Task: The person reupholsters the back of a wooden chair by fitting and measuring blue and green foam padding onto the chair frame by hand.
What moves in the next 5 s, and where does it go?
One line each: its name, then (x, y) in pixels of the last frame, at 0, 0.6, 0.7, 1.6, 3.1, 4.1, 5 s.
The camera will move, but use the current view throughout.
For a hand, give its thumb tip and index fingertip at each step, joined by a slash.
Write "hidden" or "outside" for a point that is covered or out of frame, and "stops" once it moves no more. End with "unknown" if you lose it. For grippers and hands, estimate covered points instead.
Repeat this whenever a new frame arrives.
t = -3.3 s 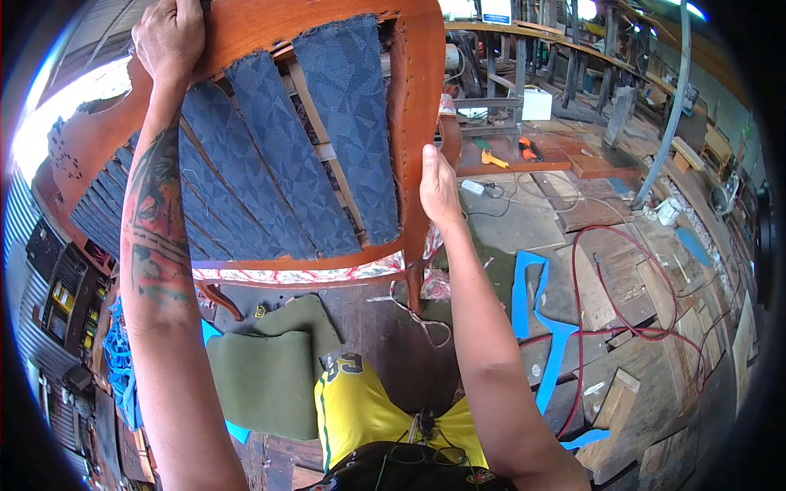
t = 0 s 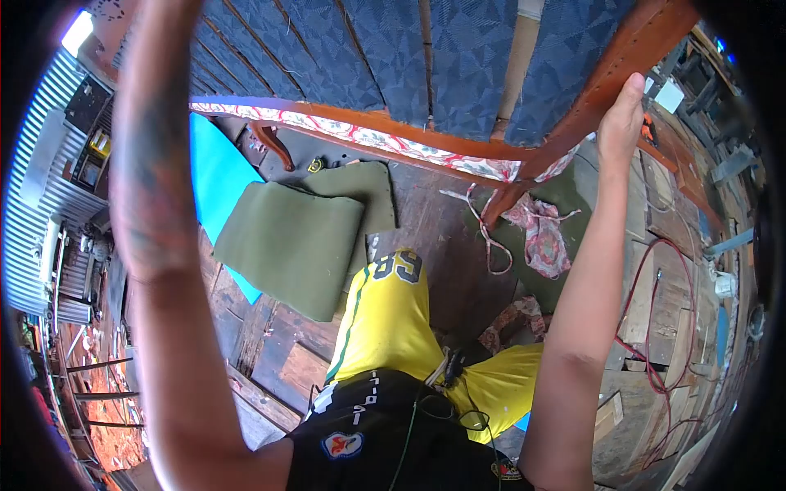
olive green foam sheet: (298, 239) (298, 239) (299, 231) (344, 196) (421, 220) (428, 217) (424, 194)
right hand: (637, 78)/(623, 66) (646, 86)/(633, 72) (645, 91)/(634, 77) (630, 87)/(641, 84) (632, 85)/(618, 90) (626, 85)/(617, 90) (613, 77)/(607, 80)

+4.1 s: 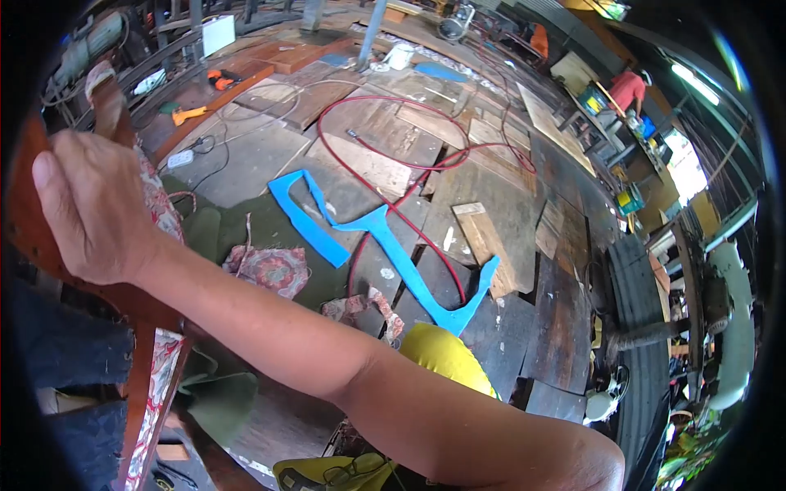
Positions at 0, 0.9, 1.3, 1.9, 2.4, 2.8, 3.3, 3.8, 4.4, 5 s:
olive green foam sheet: (219, 398) (193, 399) stops
left hand: (191, 380)/(175, 371) outside outside outside outside outside outside unknown
right hand: (52, 167)/(66, 177) (42, 188)/(51, 191) (66, 146)/(76, 149) (114, 98)/(125, 78) (130, 66)/(128, 63) (124, 71)/(129, 67) (118, 75)/(127, 69) (138, 68)/(133, 70) (127, 86)/(132, 85) (93, 114)/(114, 95)

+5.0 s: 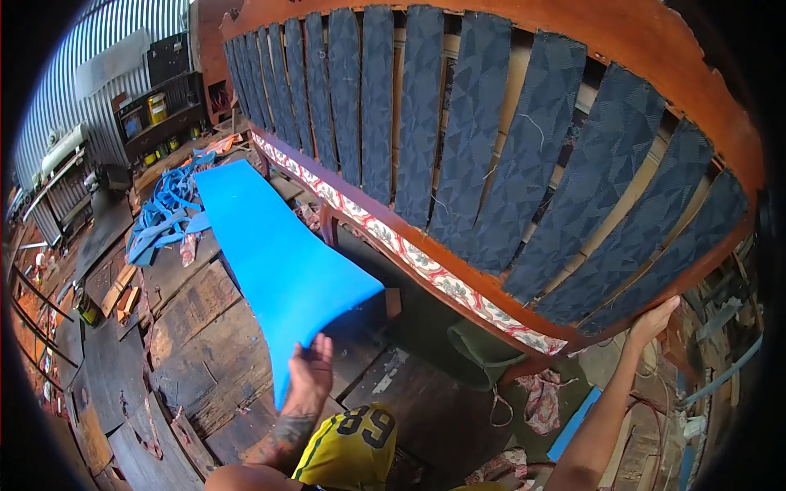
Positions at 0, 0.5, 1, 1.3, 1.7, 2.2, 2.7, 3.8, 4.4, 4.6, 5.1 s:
long blue foam sheet: (280, 255) (296, 281) (377, 315) (387, 341) (423, 344) (439, 159) (422, 168) (487, 333) (449, 384) (419, 383) (436, 385)
left hand: (296, 343)/(307, 335) (391, 398)/(416, 377) (361, 455)/(371, 457) (413, 334)/(415, 267) (436, 315)/(408, 276) (615, 47)/(617, 4) (607, 54)/(588, 5) (638, 218)/(621, 182) (578, 364)/(587, 338) (571, 388)/(580, 362) (541, 378)/(550, 356)
right hand: (674, 300)/(670, 290) (411, 352)/(407, 345) (558, 404)/(551, 388) (560, 442)/(555, 419) (597, 403)/(602, 395) (698, 282)/(722, 278) (704, 275)/(716, 263) (694, 392)/(695, 375) (637, 450)/(634, 448) (621, 459)/(621, 456) (617, 459)/(624, 449)

